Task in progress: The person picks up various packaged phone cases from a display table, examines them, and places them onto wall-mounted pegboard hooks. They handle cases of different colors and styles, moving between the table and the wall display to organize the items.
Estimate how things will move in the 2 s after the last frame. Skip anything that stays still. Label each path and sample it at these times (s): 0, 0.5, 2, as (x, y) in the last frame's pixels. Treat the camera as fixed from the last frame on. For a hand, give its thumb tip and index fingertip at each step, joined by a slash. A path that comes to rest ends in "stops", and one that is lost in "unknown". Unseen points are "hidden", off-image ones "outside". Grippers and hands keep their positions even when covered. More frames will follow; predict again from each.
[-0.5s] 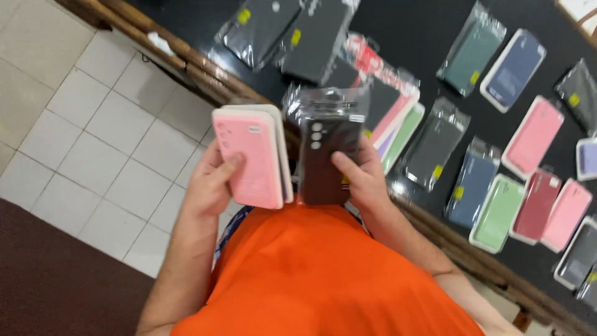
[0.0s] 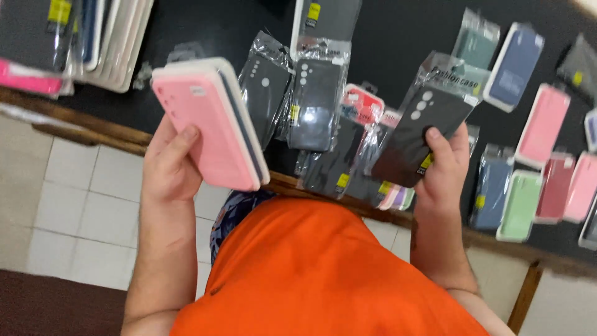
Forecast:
stack of phone cases with pink one on top: (209, 126) (223, 121) (235, 129)
black phone case in clear wrapper: (426, 126) (309, 156) hidden
left hand: (190, 127)/(189, 96) (212, 113)/(223, 88) (229, 128)/(233, 85)
right hand: (434, 132)/(446, 117) (311, 162)/(330, 139) (242, 150)/(256, 121)

